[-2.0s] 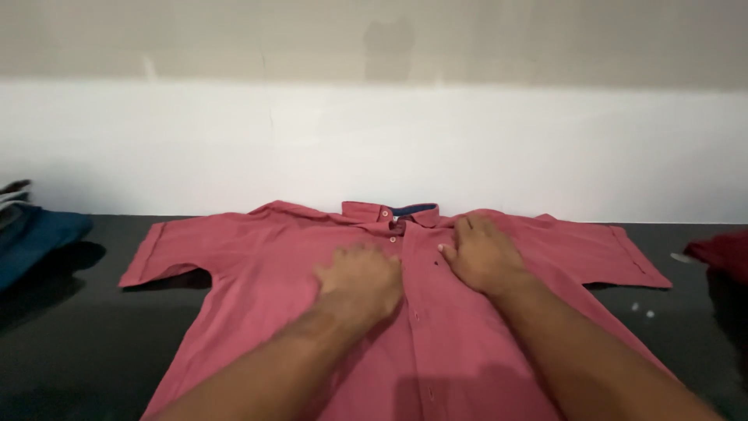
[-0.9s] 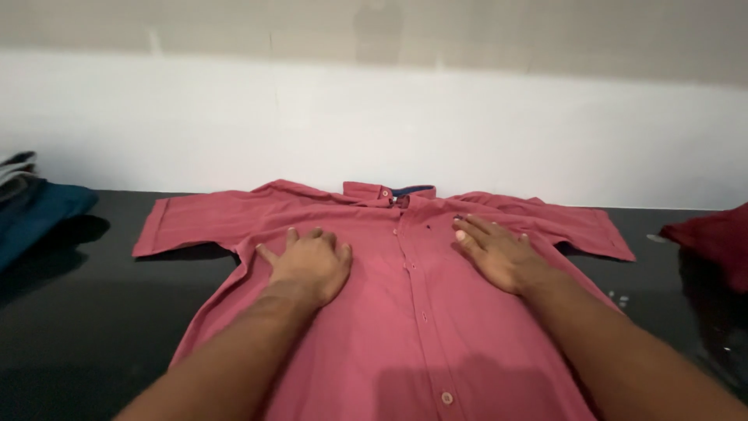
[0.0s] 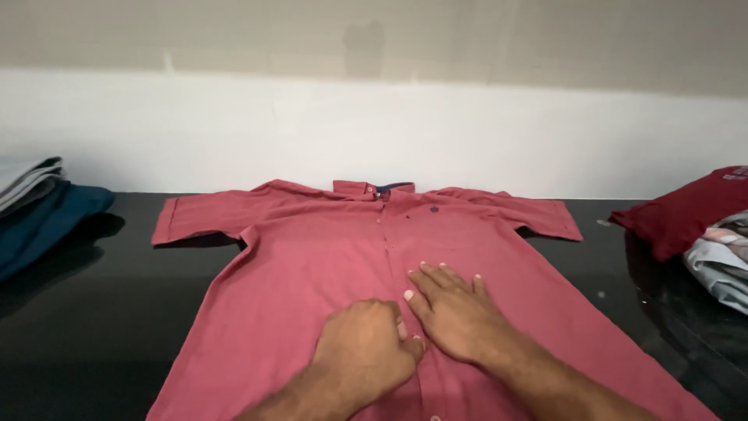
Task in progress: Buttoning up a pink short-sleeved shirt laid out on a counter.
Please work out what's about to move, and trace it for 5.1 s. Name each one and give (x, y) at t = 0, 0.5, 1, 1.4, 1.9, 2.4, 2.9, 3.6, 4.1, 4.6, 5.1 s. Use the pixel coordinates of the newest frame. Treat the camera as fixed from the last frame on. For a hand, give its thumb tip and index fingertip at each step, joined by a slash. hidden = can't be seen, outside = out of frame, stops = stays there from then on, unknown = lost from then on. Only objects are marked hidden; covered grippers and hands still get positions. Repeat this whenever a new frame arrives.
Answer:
left hand: (414, 344)/(390, 346) (414, 342)/(393, 332) (406, 331)/(398, 337) (405, 328)/(397, 340) (401, 334)/(390, 346) (410, 331)/(398, 331) (398, 327)/(402, 333) (408, 338)/(414, 340) (410, 355)/(396, 332) (341, 323)/(315, 288) (378, 351)/(364, 313)
right hand: (410, 297)/(416, 272) (437, 326)/(433, 326) (428, 344)/(430, 341) (420, 340)/(424, 344) (424, 341)/(421, 343) (423, 339)/(421, 340) (421, 342)/(425, 334) (429, 351)/(424, 339) (448, 318)/(443, 309) (431, 346)/(434, 291) (439, 344)/(441, 298)

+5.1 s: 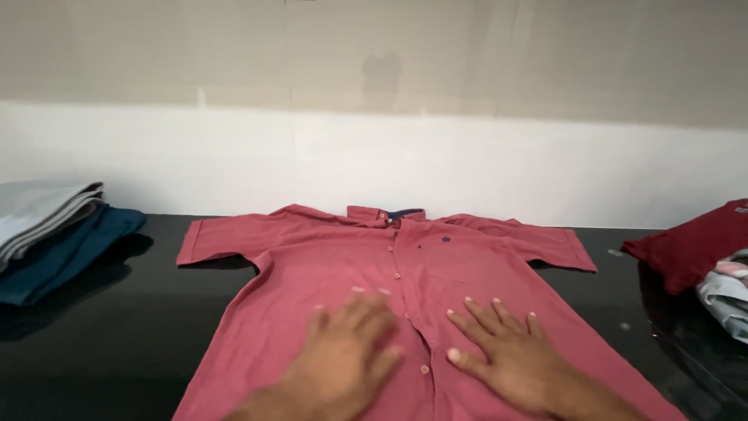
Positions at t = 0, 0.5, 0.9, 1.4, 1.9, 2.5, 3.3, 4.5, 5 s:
pink short-sleeved button-up shirt: (404, 313) (410, 319) (412, 307) (415, 299) (413, 300) (413, 299) stops
left hand: (395, 353)/(382, 319) (427, 382)/(421, 338) (423, 374)/(418, 356) (432, 412)/(438, 414) (439, 411)/(443, 409) (433, 405)/(420, 395) (445, 404)/(429, 398) (442, 385)/(432, 375) (438, 389)/(443, 387)
right hand: (452, 351)/(454, 309) (455, 353)/(457, 307) (463, 337)/(466, 299) (507, 328)/(534, 308) (474, 395)/(475, 385) (470, 407)/(468, 396) (460, 406)/(467, 395) (460, 400)/(453, 389) (456, 400)/(457, 392)

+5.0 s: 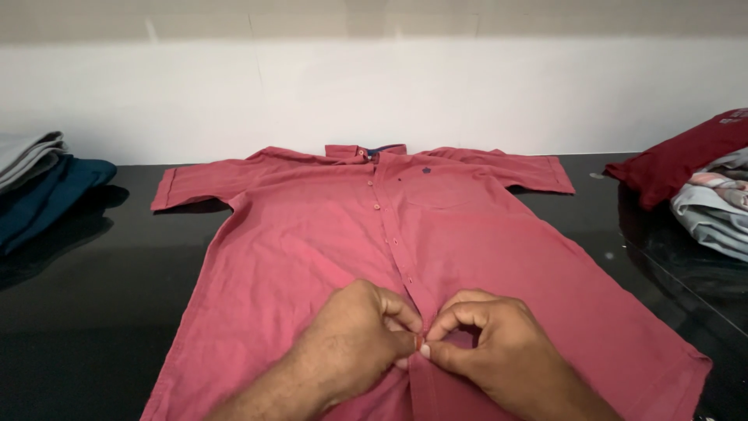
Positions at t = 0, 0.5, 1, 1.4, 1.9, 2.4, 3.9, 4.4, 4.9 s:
pink short-sleeved button-up shirt: (385, 243) (387, 243) (393, 242) (391, 244) (391, 246) (389, 246) (383, 255) (388, 257) (389, 266)
left hand: (411, 341)/(416, 339) (421, 351)/(421, 343) (419, 336)/(417, 331) (423, 338)/(416, 332) (431, 338)/(425, 330) (435, 327)/(431, 318) (337, 388)/(328, 353) (397, 396)/(401, 333) (371, 355)/(366, 305)
right hand: (430, 351)/(432, 343) (434, 352)/(440, 343) (441, 355)/(436, 340) (445, 357)/(443, 351) (436, 356)/(435, 348) (447, 345)/(444, 352) (510, 316)/(505, 282) (493, 291)/(496, 247) (475, 288)/(485, 242)

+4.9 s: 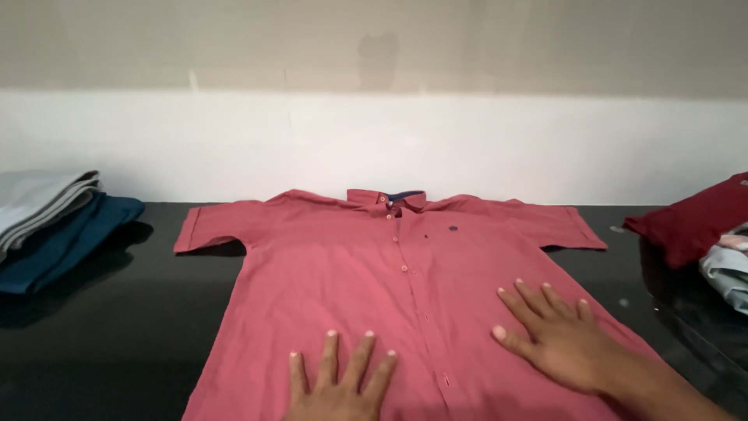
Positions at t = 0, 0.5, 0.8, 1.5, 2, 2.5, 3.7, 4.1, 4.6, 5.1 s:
pink short-sleeved button-up shirt: (411, 310) (422, 315) (422, 319) (423, 334) (424, 329) (426, 336) (400, 295) (401, 286) stops
left hand: (393, 403)/(389, 350) (411, 385)/(415, 350) (422, 376)/(414, 356) (413, 394)/(384, 325) (391, 370)/(387, 344) (377, 374)/(352, 325) (233, 249)/(204, 242) (187, 260)/(174, 260) (157, 255)/(146, 252) (188, 242)/(171, 233)
right hand: (497, 336)/(505, 289) (459, 363)/(459, 307) (452, 377)/(461, 316) (458, 371)/(462, 316) (477, 378)/(466, 334) (486, 383)/(470, 345) (357, 239)/(363, 233) (266, 237)/(270, 226) (262, 241)/(268, 226) (260, 243)/(266, 229)

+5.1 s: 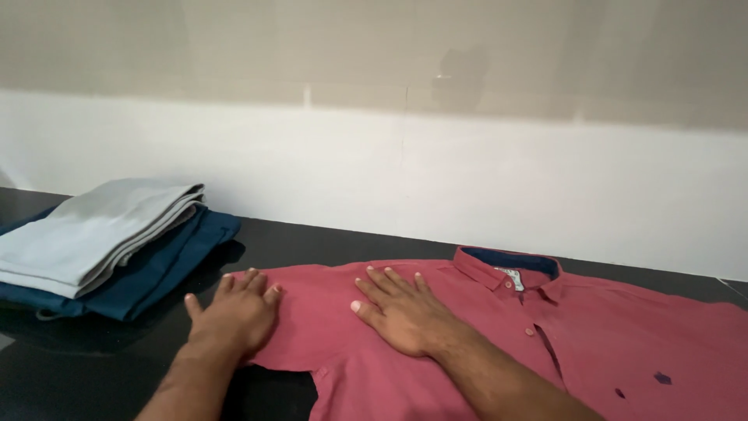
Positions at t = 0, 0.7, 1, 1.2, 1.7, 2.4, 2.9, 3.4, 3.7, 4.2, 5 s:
pink short-sleeved button-up shirt: (529, 382) (528, 386) (530, 387) (532, 391) (530, 393) (524, 391) (513, 369) (493, 365) (492, 366) (498, 384) (513, 377)
left hand: (275, 290)/(259, 273) (361, 325)/(339, 286) (368, 332)/(341, 288) (370, 333)/(342, 288) (369, 333)/(343, 287) (411, 318)/(412, 298) (559, 346)/(537, 308) (554, 349)/(530, 309) (554, 347)/(529, 306) (553, 343)/(529, 305) (523, 317)/(515, 288)
right hand: (356, 306)/(361, 280) (395, 286)/(415, 267) (390, 292)/(413, 266) (411, 273)/(419, 273) (450, 325)/(451, 299) (508, 308)/(516, 290) (577, 279)/(554, 286) outside outside outside (568, 297)/(557, 282)

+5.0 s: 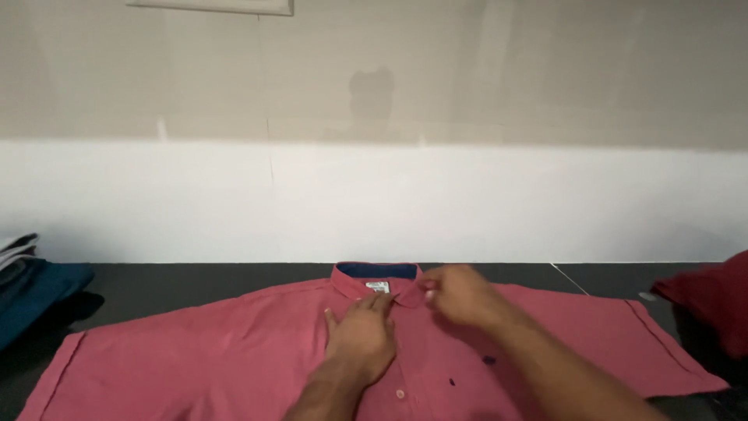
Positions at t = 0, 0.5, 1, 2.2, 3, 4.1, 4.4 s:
pink short-sleeved button-up shirt: (390, 382) (396, 374) (403, 379) (404, 377) stops
left hand: (392, 324)/(387, 298) (368, 313)/(372, 284) (376, 304)/(384, 295) (377, 299)/(380, 292) (392, 292)/(389, 292) (392, 284)/(392, 283) (391, 283)/(391, 281)
right hand: (432, 297)/(424, 286) (402, 300)/(402, 295) (399, 299)/(399, 297) (400, 302)/(415, 308) (407, 295)/(405, 293) (413, 291)/(405, 293) (408, 294)/(404, 291)

